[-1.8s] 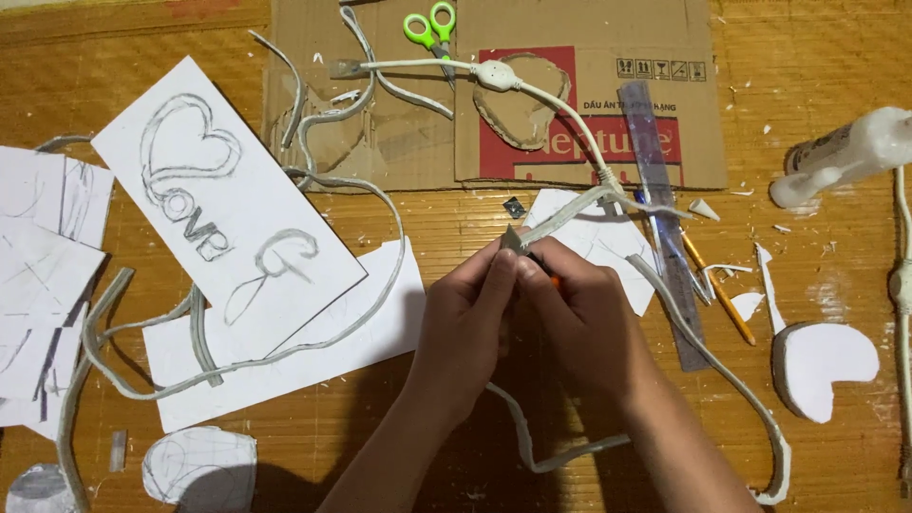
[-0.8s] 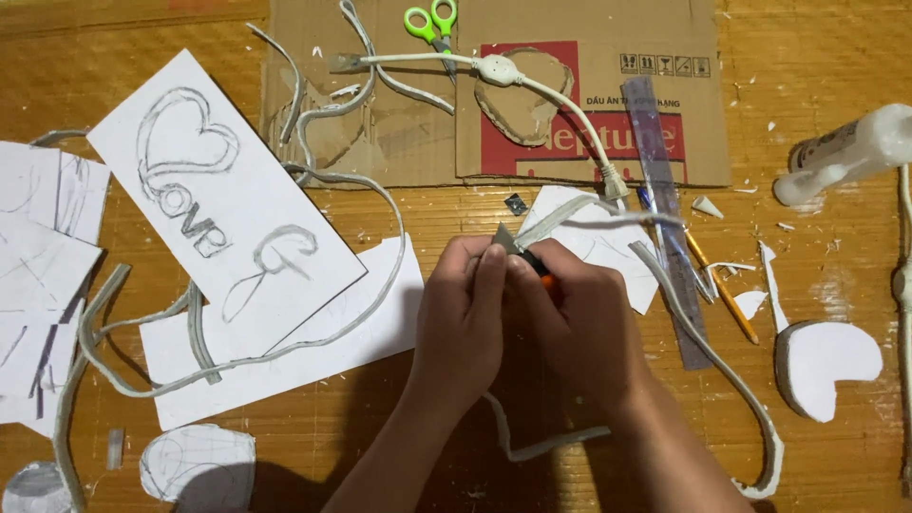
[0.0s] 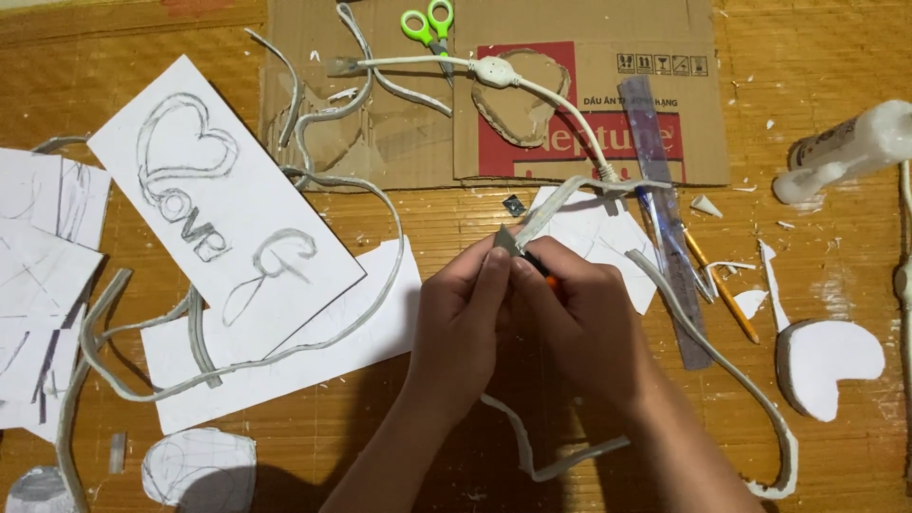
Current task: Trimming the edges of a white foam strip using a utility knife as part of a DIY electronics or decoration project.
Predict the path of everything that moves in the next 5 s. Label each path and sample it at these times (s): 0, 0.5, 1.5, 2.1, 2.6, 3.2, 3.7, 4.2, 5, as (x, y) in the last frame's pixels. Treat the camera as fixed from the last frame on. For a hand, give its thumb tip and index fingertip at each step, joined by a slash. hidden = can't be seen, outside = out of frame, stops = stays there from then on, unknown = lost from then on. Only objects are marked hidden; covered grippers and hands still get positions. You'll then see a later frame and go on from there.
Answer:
orange and black utility knife: (544, 275) (541, 273) (548, 272) (548, 273) (544, 270) (538, 267) (533, 283) (560, 294) (566, 303)
long white foam strip: (486, 396) (489, 390) (482, 387) (486, 380) (484, 379) (480, 383) (479, 395) (490, 248) (521, 262)
left hand: (498, 250)/(534, 254) (494, 251)/(529, 259) (497, 249)/(530, 275) (497, 247)/(533, 290) (496, 247)/(531, 294) (493, 245)/(524, 292) (492, 239)/(513, 259) (461, 238)/(502, 232) (501, 252)/(527, 249)
right hand: (516, 256)/(505, 287) (515, 254)/(505, 273) (517, 254)/(512, 292) (512, 258)/(507, 298) (510, 257)/(508, 304) (507, 255)/(507, 296) (500, 277)/(510, 294) (524, 290)/(544, 318) (519, 296)/(546, 327)

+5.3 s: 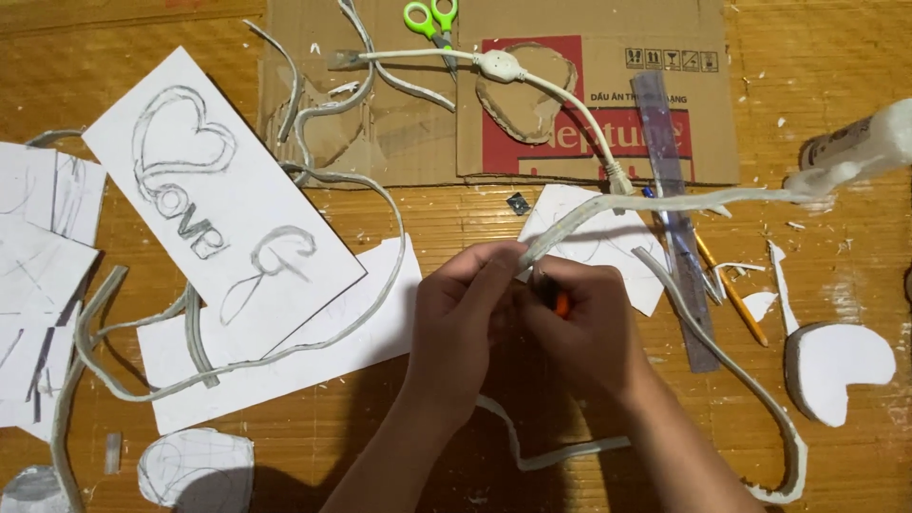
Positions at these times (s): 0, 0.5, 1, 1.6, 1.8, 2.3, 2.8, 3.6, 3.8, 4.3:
orange and black utility knife: (557, 299) (562, 303) (585, 300) (584, 292) (580, 296) (565, 289) (571, 284) (542, 300) (550, 300) (566, 316)
long white foam strip: (524, 262) (527, 264) (529, 259) (534, 259) (534, 260) (532, 259) (521, 272) (469, 273) (468, 274) (453, 269)
left hand: (508, 258)/(532, 258) (515, 259)/(536, 258) (512, 257)/(536, 259) (530, 265)/(544, 256) (533, 269)/(546, 252) (514, 271)/(547, 242) (537, 291)/(551, 232) (524, 283)/(488, 225) (521, 282)/(476, 219) (494, 259)/(436, 198)
right hand: (520, 298)/(546, 329) (514, 300)/(543, 330) (532, 298)/(548, 324) (537, 288)/(550, 314) (532, 293)/(548, 319) (539, 294)/(526, 288) (550, 290)/(548, 280) (529, 322)/(516, 310) (539, 326)/(526, 311) (558, 346)/(548, 339)

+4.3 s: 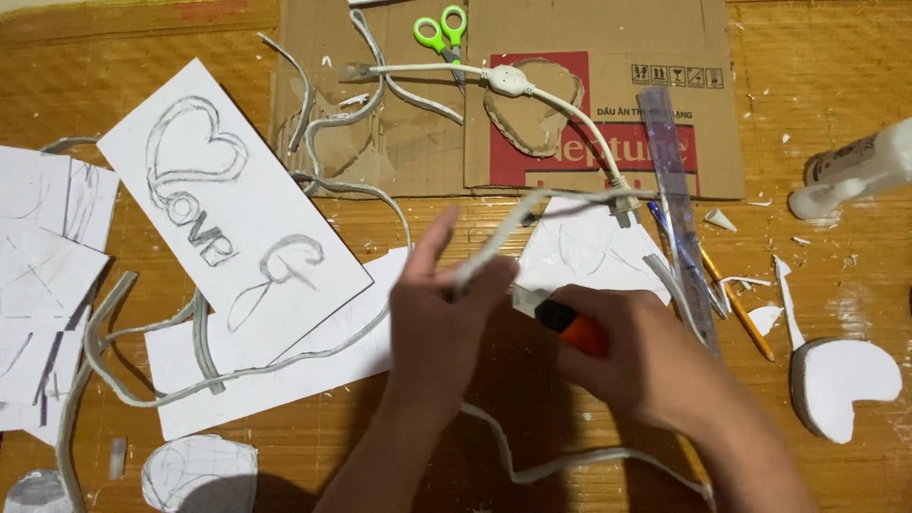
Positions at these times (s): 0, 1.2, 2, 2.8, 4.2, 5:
orange and black utility knife: (576, 328) (564, 278) (539, 275) (570, 260) (604, 247) (702, 239)
long white foam strip: (465, 278) (505, 267) (506, 270) (503, 265) (517, 264) (511, 299)
left hand: (507, 269)/(449, 207) (486, 259)/(507, 241) (488, 258)/(529, 253) (478, 254)/(512, 240) (499, 262)/(529, 249) (544, 297)/(554, 283)
right hand: (568, 358)/(557, 350) (576, 241)/(540, 270) (540, 270)/(514, 286) (570, 276)/(533, 239) (592, 252)/(571, 225) (642, 241)/(656, 204)

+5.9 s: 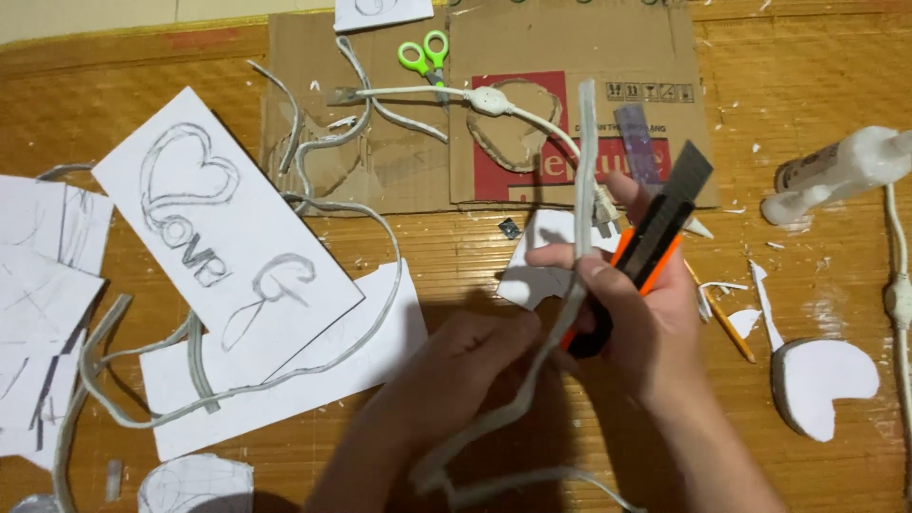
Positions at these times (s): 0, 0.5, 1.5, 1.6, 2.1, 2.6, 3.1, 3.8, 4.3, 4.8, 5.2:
orange and black utility knife: (641, 254) (597, 272) (504, 305) (505, 302) (513, 297) stops
long white foam strip: (524, 396) (457, 343) (473, 387) (473, 386) (478, 407) (482, 420) (480, 425) (471, 432) stops
left hand: (529, 321)/(539, 356) (477, 285)/(502, 283) (484, 289)/(516, 263) (482, 291)/(519, 263) (488, 292)/(513, 258) (500, 295)/(521, 254) (503, 297)/(526, 247) (501, 299)/(523, 254) (502, 297)/(523, 261) (500, 299)/(520, 264) (501, 297)/(518, 268)
right hand: (593, 269)/(614, 184) (583, 259)/(558, 226) (519, 317)/(496, 324) (519, 314)/(496, 326) (526, 306)/(515, 335) stops

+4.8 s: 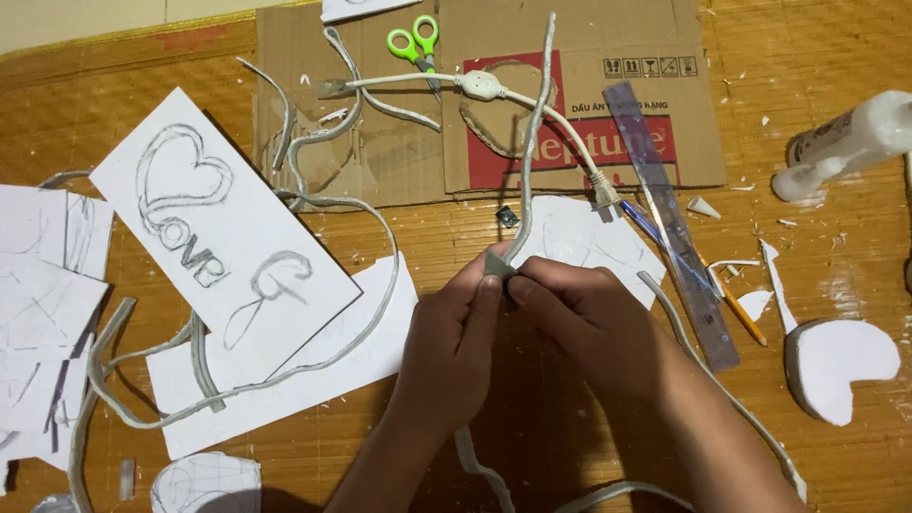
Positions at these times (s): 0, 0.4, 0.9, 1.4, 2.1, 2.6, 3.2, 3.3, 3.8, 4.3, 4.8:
left hand: (492, 288)/(514, 250) (493, 286)/(512, 254) (492, 289)/(511, 244) (491, 289)/(513, 249) (491, 287)/(516, 255) (490, 286)/(511, 255) (497, 291)/(519, 254) (496, 291)/(520, 253) (496, 288)/(520, 274) (497, 288)/(515, 258) (492, 293)/(513, 243)
right hand: (522, 291)/(521, 326) (521, 289)/(518, 320) (522, 291)/(517, 328) (522, 294)/(518, 328) (520, 291)/(519, 327) (519, 291)/(517, 325) (525, 285)/(511, 321) (525, 286)/(510, 320) (524, 285)/(510, 311) (526, 283)/(517, 319) (520, 294)/(507, 325)

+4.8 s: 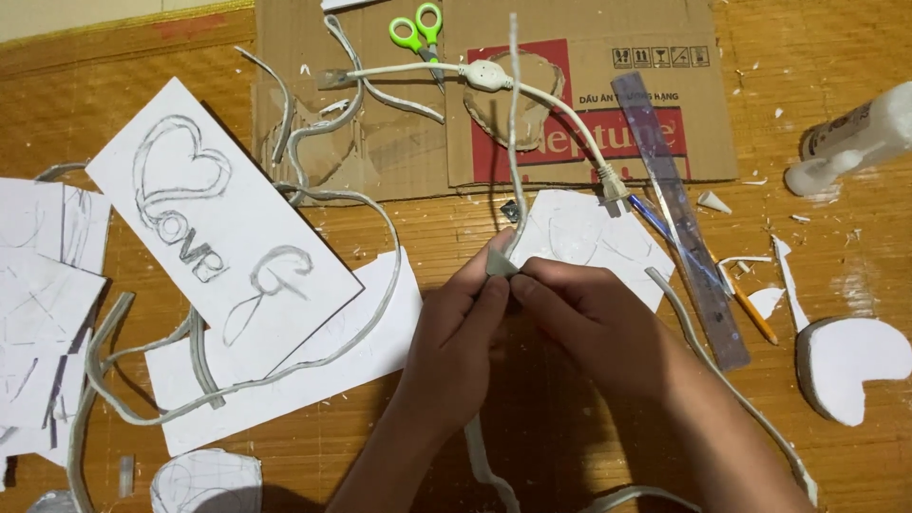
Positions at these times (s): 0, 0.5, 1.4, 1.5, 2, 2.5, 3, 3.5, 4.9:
orange and black utility knife: (513, 286) (546, 319) (542, 315) (542, 318) (544, 316) (532, 304) (581, 263) (601, 256) (563, 315)
long white foam strip: (472, 422) (470, 422) (469, 424) (470, 424) (467, 424) (465, 421) (470, 423) (538, 282) (530, 252)
left hand: (496, 289)/(517, 238) (503, 288)/(523, 239) (503, 287)/(522, 244) (502, 285)/(521, 238) (502, 286)/(521, 246) (503, 283)/(520, 246) (496, 277)/(522, 243) (530, 300)/(543, 267) (517, 294)/(528, 248)
right hand: (524, 290)/(511, 321) (530, 291)/(517, 326) (528, 290)/(520, 325) (528, 290)/(521, 327) (528, 287)/(526, 328) (530, 287)/(523, 323) (540, 264)/(541, 275) (549, 253)/(560, 265) (551, 284)/(508, 288)

